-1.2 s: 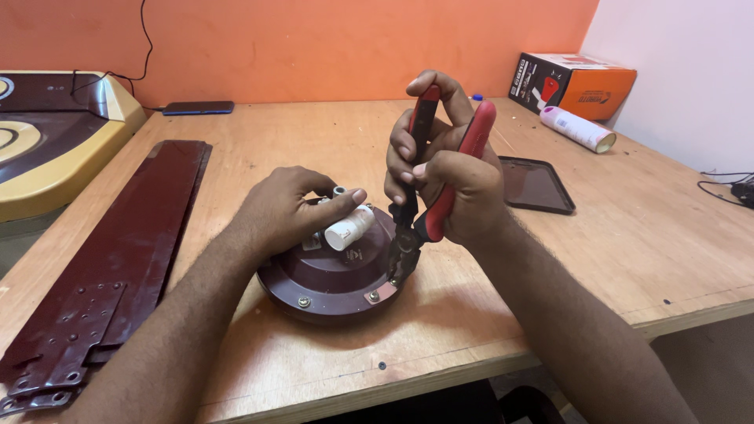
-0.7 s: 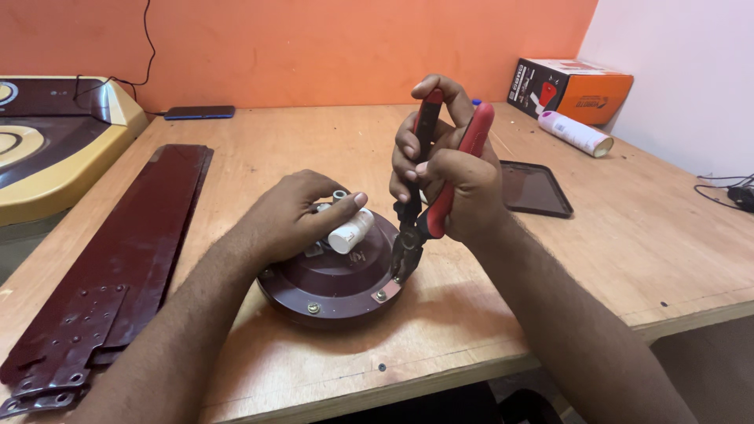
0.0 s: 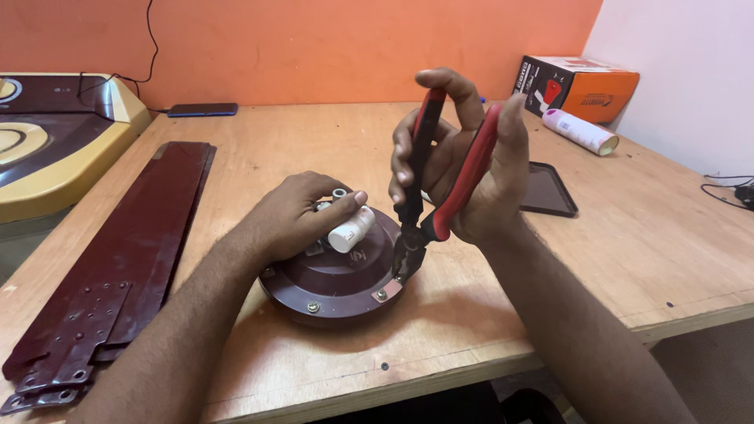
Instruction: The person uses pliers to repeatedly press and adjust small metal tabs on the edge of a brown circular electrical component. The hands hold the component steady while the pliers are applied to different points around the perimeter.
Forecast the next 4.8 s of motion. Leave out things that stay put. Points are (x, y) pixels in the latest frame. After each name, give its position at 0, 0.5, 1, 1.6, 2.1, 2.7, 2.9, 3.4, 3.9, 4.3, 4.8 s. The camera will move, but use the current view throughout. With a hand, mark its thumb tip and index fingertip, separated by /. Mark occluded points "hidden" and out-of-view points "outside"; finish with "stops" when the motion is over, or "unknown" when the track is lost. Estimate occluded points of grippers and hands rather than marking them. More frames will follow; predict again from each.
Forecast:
right hand: (521, 100)/(426, 85) (503, 99)/(419, 67) (455, 109)/(411, 89) (429, 150)/(420, 101) (438, 142)/(427, 95) (445, 138)/(437, 83) (451, 136)/(443, 66) (454, 144)/(422, 62) (461, 152)/(405, 89) (467, 148)/(412, 83) (451, 160)/(415, 54)

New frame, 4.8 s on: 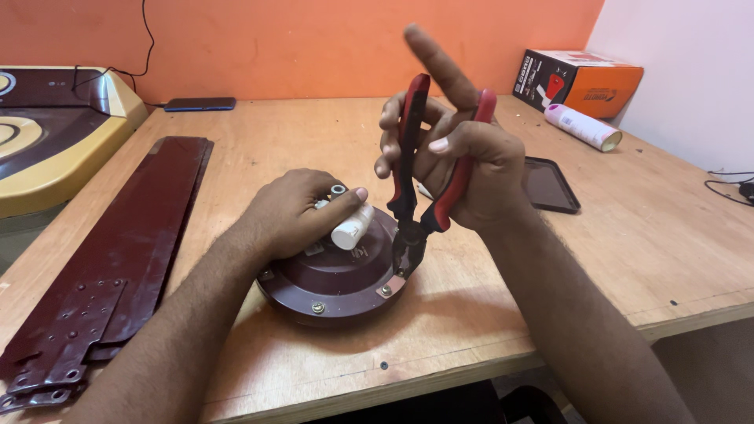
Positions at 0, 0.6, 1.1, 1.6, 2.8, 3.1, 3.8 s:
right hand: (451, 153)/(413, 45) (433, 149)/(400, 56) (430, 139)/(405, 82) (437, 137)/(416, 78) (469, 158)/(405, 92) (482, 158)/(418, 84) (462, 164)/(391, 91)

